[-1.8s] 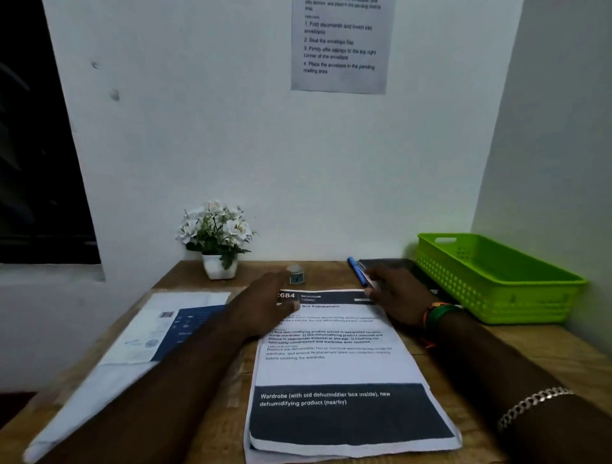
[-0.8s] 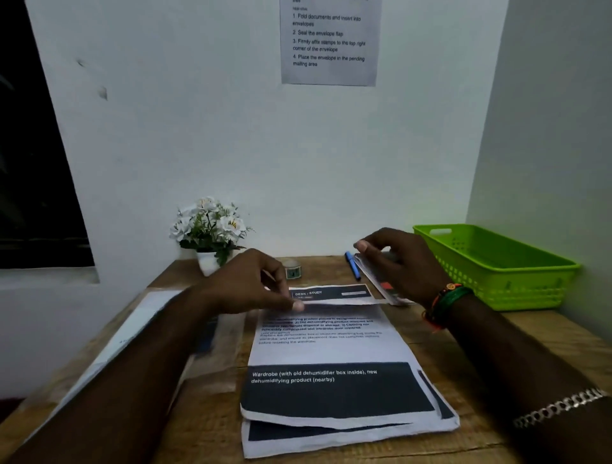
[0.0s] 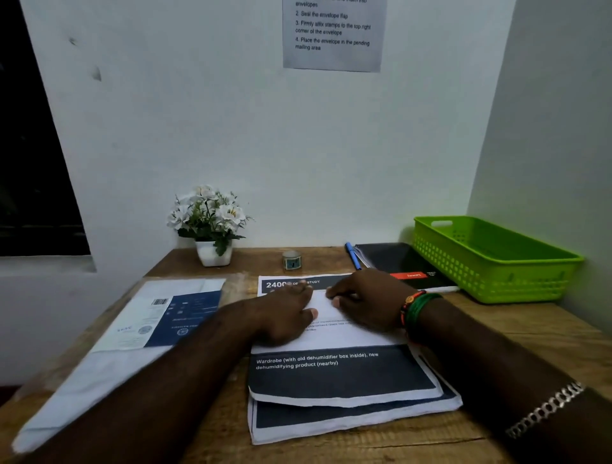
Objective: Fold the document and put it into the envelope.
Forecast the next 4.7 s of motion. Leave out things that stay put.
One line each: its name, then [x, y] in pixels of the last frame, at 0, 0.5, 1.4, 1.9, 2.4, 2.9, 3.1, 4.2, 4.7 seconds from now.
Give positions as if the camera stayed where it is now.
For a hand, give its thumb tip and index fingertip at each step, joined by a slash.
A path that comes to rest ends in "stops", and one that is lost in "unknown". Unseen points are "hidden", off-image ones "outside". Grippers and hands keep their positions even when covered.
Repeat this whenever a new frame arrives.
printed wardrobe document sheet: [337, 342] [339, 340] [337, 341] [330, 331] [331, 328] [323, 319] [325, 318] stops
left hand: [317, 307]/[311, 280] [317, 310]/[310, 285] [316, 310]/[302, 283] [318, 263]/[314, 269] [287, 262]/[287, 269] [278, 263]/[279, 265] [285, 258]/[287, 258] [307, 310]/[278, 309] [314, 305]/[303, 294]
right hand: [334, 297]/[326, 293] [341, 290]/[343, 284] [332, 299]/[339, 285] [337, 270]/[341, 273] [346, 270]/[353, 276] [377, 259]/[379, 259] [357, 282]/[357, 264] [352, 299]/[348, 298] [338, 301]/[337, 294]

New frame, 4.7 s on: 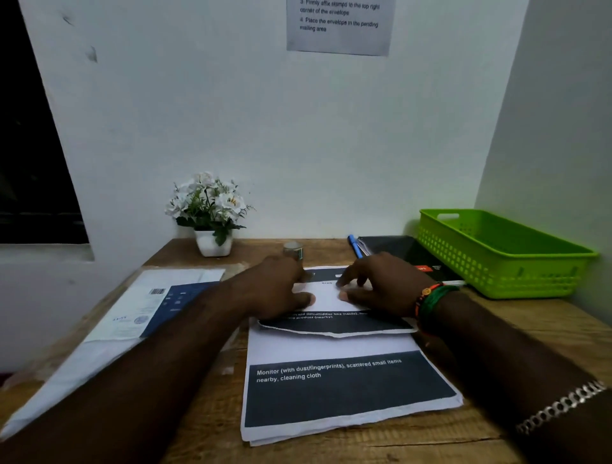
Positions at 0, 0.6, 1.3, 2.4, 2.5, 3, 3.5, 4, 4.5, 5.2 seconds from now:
printed wardrobe document sheet: [330, 308] [325, 305] [331, 311] [321, 289] [320, 283] [324, 301] [319, 302] [320, 303] [315, 302] [322, 292]
left hand: [316, 296]/[304, 286] [299, 283]/[274, 279] [341, 272]/[329, 271] [276, 248]/[274, 251] [279, 245]/[274, 249] [306, 295]/[303, 287] [306, 300]/[302, 282] [314, 292]/[305, 281] [291, 284]/[269, 268] [323, 259]/[313, 268]
right hand: [341, 293]/[339, 286] [339, 297]/[338, 289] [329, 275]/[339, 277] [367, 262]/[377, 259] [368, 258]/[377, 254] [355, 302]/[358, 285] [339, 294]/[337, 295] [334, 297]/[328, 283] [333, 299]/[331, 285] [336, 267]/[342, 272]

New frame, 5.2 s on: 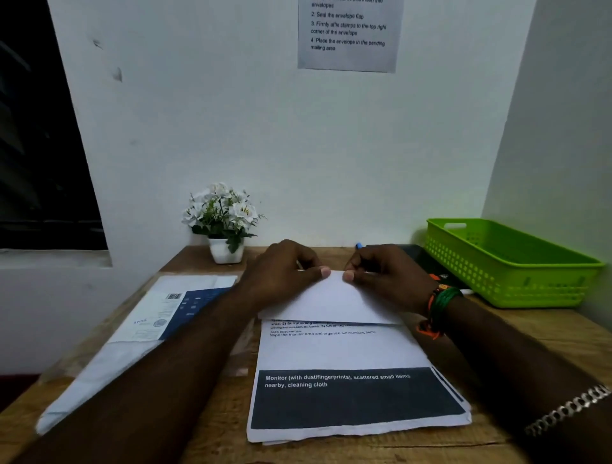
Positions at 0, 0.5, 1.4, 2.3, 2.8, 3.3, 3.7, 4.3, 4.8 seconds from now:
printed wardrobe document sheet: [333, 298] [346, 293] [338, 310] [338, 316] stops
white envelope: [110, 358] [110, 358] [110, 358] [135, 363] [140, 373] [122, 343] [196, 222] [262, 271] [272, 274]
left hand: [332, 267]/[322, 276] [307, 270]/[305, 274] [303, 298]/[299, 293] [94, 363]/[127, 355] [88, 416]/[131, 369] [83, 347]/[67, 280] [208, 276]/[132, 156] [274, 308]/[293, 224] [278, 311]/[298, 230]
right hand: [345, 275]/[350, 280] [365, 270]/[373, 275] [378, 284]/[380, 284] [134, 417]/[119, 390] [143, 395]/[140, 391] [111, 345]/[121, 359] [206, 201]/[201, 188] [340, 264]/[328, 248] [342, 267]/[336, 256]

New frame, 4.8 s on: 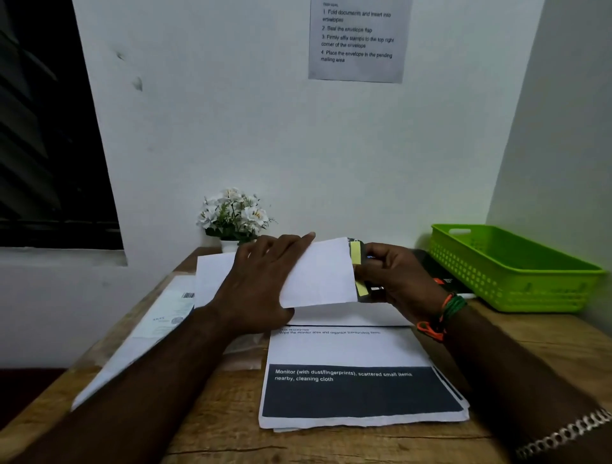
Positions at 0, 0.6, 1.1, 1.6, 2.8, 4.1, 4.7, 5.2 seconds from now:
printed wardrobe document sheet: [344, 315] [344, 315] [344, 315] [344, 315] [342, 311] [381, 286] [353, 253] hidden
white envelope: [282, 276] [284, 281] [286, 279] [289, 277] [264, 270] [263, 277] [257, 267] [272, 268]
left hand: [288, 310]/[309, 234] [305, 313]/[316, 235] [327, 325]/[317, 232] [327, 324]/[319, 232] [291, 303]/[286, 235] [296, 313]/[292, 239] [299, 292]/[288, 226] [311, 294]/[299, 225]
right hand: [350, 270]/[344, 259] [352, 272]/[342, 261] [349, 273]/[341, 263] [358, 252]/[340, 262] [359, 294]/[363, 287] [395, 269]/[396, 269] [378, 231]/[375, 263] [364, 239]/[345, 260]

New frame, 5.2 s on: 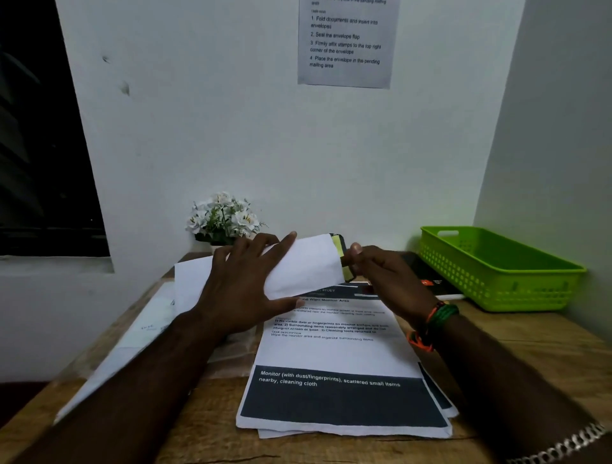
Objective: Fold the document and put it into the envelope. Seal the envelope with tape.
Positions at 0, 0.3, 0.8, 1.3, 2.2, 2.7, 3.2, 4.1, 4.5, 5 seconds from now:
white envelope: [263, 273] [267, 274] [272, 274] [292, 252] [298, 257] [298, 319] [308, 316] [316, 316] stops
small roll of stamp tape: hidden hidden hidden hidden hidden [301, 266] [301, 266] [309, 270] [304, 280] [309, 291]
left hand: [303, 299]/[289, 230] [308, 300]/[295, 228] [320, 298]/[308, 246] [352, 273]/[333, 210] [221, 231]/[213, 215] [228, 325]/[231, 308] [278, 297]/[267, 301] [308, 279]/[315, 256] [298, 273]/[308, 275] [306, 280]/[313, 289]
right hand: [354, 242]/[336, 264] [340, 259]/[335, 268] [342, 260]/[349, 256] [353, 246]/[371, 230] [365, 260]/[364, 260] [357, 299]/[360, 291] [323, 270]/[314, 261] [320, 276]/[315, 279] [311, 288]/[307, 261] [316, 281]/[317, 278]

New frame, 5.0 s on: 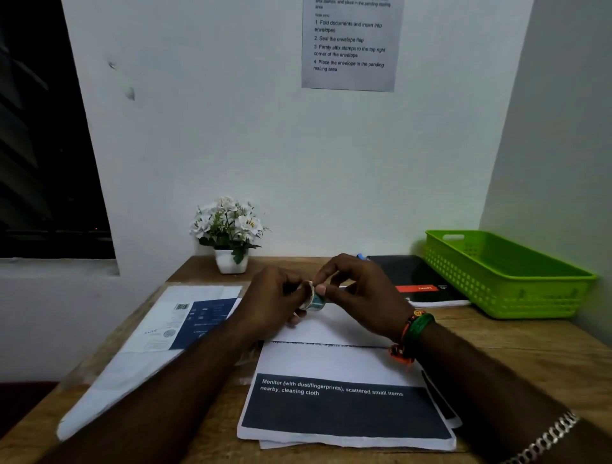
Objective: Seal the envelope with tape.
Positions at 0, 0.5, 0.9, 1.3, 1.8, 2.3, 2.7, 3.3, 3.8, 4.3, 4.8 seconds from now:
small roll of stamp tape: [312, 297] [306, 291] [302, 284] [297, 261] [298, 265] [301, 270] stops
small teal stamp: hidden hidden [329, 283] [366, 292] [369, 290] [373, 309] [368, 310] [366, 311] [365, 310] [366, 310] hidden
left hand: [309, 285]/[316, 295] [306, 284]/[313, 289] [298, 276]/[304, 285] [298, 258]/[288, 258] [329, 261]/[322, 258] [371, 338]/[352, 308] [370, 336]/[349, 305] [370, 338]/[349, 305] [370, 337]/[358, 304] [369, 337]/[363, 310] [370, 337]/[365, 310]
right hand: [319, 287]/[320, 284] [323, 283]/[324, 280] [336, 273]/[337, 274] [368, 284]/[366, 285] [380, 283]/[372, 282] [371, 300]/[370, 303] [367, 303]/[367, 306] [370, 304]/[364, 305] [369, 304]/[363, 305] stops

